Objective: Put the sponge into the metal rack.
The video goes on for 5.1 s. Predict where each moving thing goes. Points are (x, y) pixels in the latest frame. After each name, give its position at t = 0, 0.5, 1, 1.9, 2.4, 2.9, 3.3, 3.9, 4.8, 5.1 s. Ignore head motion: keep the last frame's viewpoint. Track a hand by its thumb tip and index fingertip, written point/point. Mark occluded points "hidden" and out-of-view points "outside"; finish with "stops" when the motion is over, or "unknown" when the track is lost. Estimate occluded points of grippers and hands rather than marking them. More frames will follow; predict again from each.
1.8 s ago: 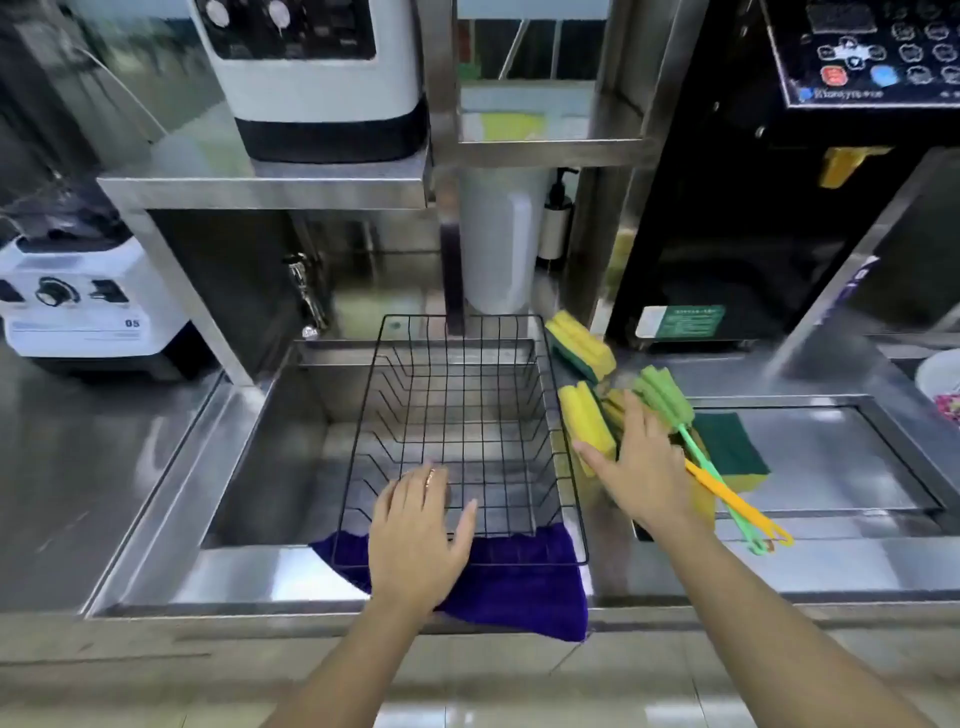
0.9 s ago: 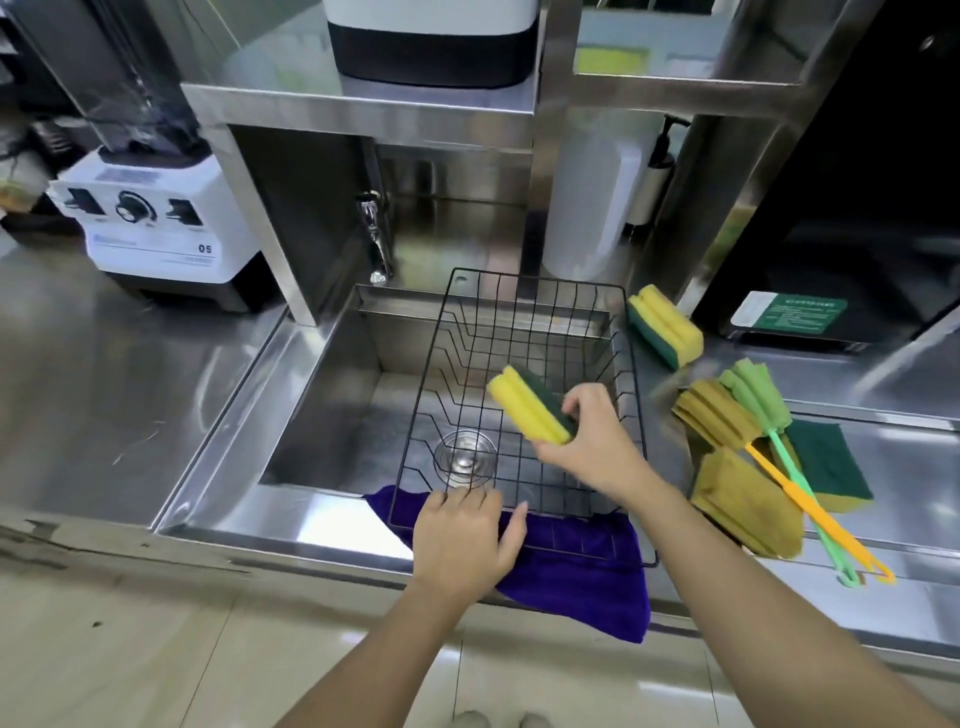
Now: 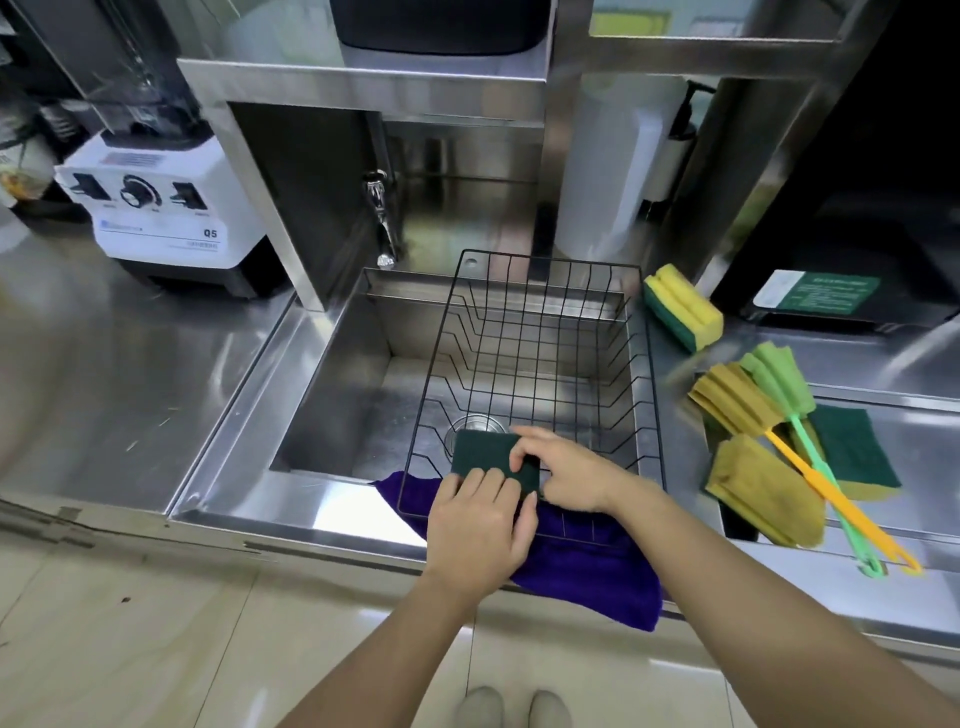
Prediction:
yellow and green sponge: (765, 491) (765, 491) (764, 491) (545, 370) (494, 399) (504, 406) stops
yellow and green sponge: (850, 450) (850, 450) (850, 450) (850, 450) (850, 450) (850, 450) (850, 450) (844, 420) (861, 302) (666, 312)
left hand: (526, 488)/(506, 501) (627, 518)/(591, 529) (652, 512)/(622, 500) (544, 481)/(515, 500) (541, 481)/(517, 498) (540, 480)/(519, 501) (597, 499)/(564, 513) (664, 502)/(633, 500) (620, 496)/(588, 511) (544, 473)/(515, 493)
right hand: (546, 483)/(509, 471) (658, 411)/(647, 374) (732, 505)/(728, 425) (550, 410)/(566, 345) (511, 434)/(507, 374) (526, 420)/(535, 387) (560, 398)/(564, 377) (847, 413)/(889, 401) (829, 318)/(877, 304) (651, 315)/(684, 305)

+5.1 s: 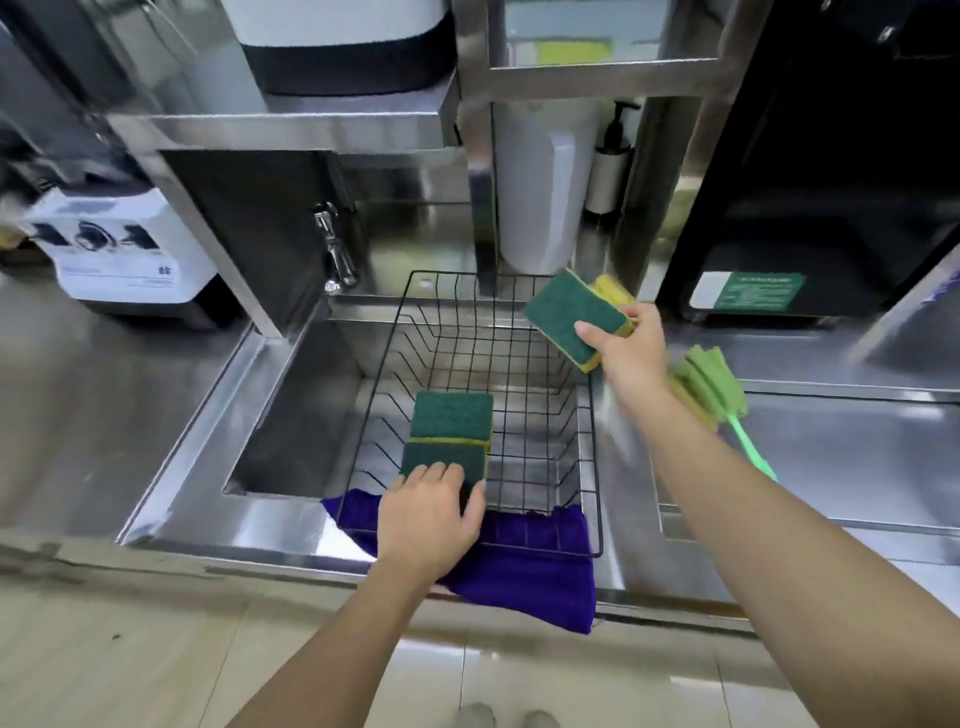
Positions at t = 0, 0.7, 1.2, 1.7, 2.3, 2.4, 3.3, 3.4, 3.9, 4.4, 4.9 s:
yellow and green sponge: (578, 318) (443, 367) stops
yellow and green sponge: (612, 290) (612, 290) (612, 290) (612, 290) (602, 303) (574, 317) (631, 263) (587, 261) (496, 326) (495, 328) (476, 327)
left hand: (479, 481)/(455, 503) (462, 485)/(442, 500) (472, 489)/(454, 505) (524, 509)/(514, 522) (515, 499)/(505, 515) (503, 505)/(492, 522) (520, 504)/(505, 523) stops
right hand: (577, 322)/(611, 311) (459, 360)/(480, 352) (472, 361)/(501, 364) (557, 320)/(567, 310) (598, 336)/(637, 313) (567, 351)/(610, 316) (628, 261)/(652, 248) (597, 244)/(608, 249) (531, 297)/(515, 313) (501, 314)/(531, 315) (483, 323)/(506, 332)

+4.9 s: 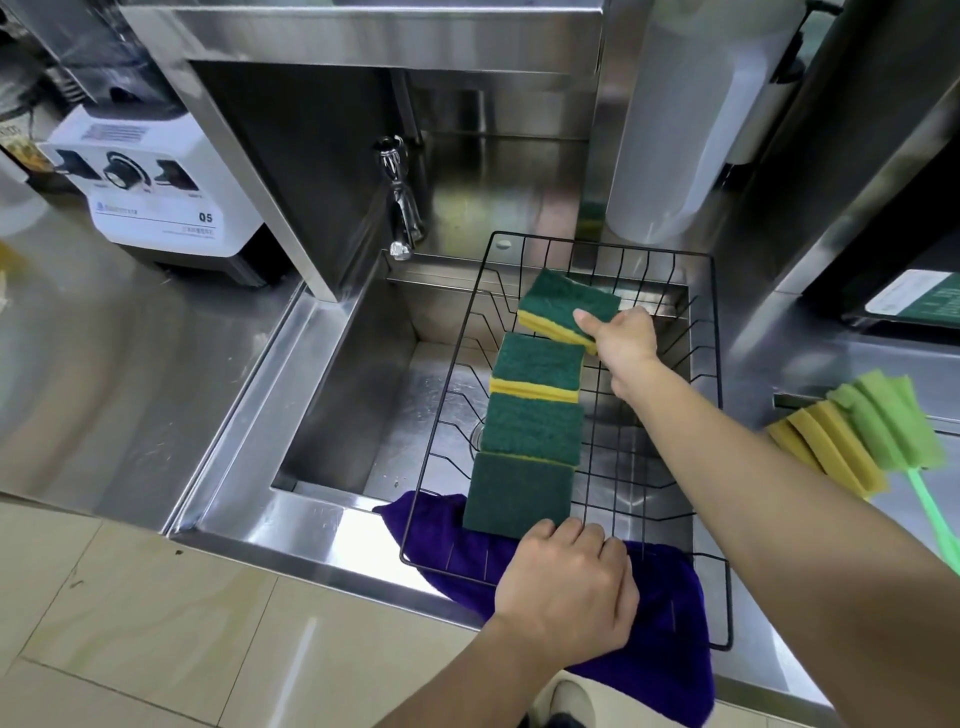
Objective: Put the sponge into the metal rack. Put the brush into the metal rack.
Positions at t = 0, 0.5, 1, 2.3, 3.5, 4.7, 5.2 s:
yellow and green sponge: (567, 311) (566, 315) (546, 316) stops
yellow sponge brush with orange handle: (840, 458) (840, 458) (840, 458) (900, 564) (608, 428) (610, 418) (610, 418)
green sponge brush: (910, 470) (910, 470) (910, 470) (910, 470) (910, 470) outside outside
left hand: (622, 559)/(599, 576) (623, 560)/(597, 575) (623, 560)/(597, 575) (715, 596)/(658, 579) (616, 561)/(573, 565) (731, 615)/(675, 562) (687, 597)/(640, 552)
right hand: (576, 306)/(605, 321) (577, 316)/(614, 322) (563, 307)/(590, 319) (806, 492)/(847, 488) (600, 411)/(625, 392) outside (760, 290)/(765, 345)

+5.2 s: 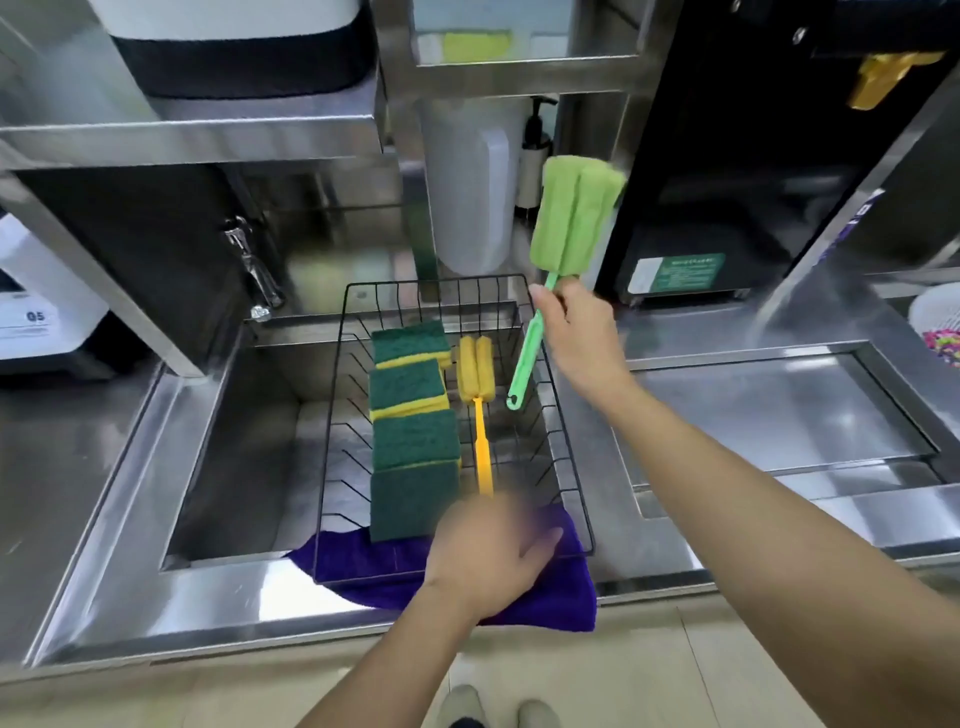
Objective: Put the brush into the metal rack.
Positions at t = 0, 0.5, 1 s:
green sponge brush: (552, 279) (504, 405) (508, 405)
right hand: (534, 284)/(546, 320) (502, 408)/(508, 417) (507, 394)/(511, 401)

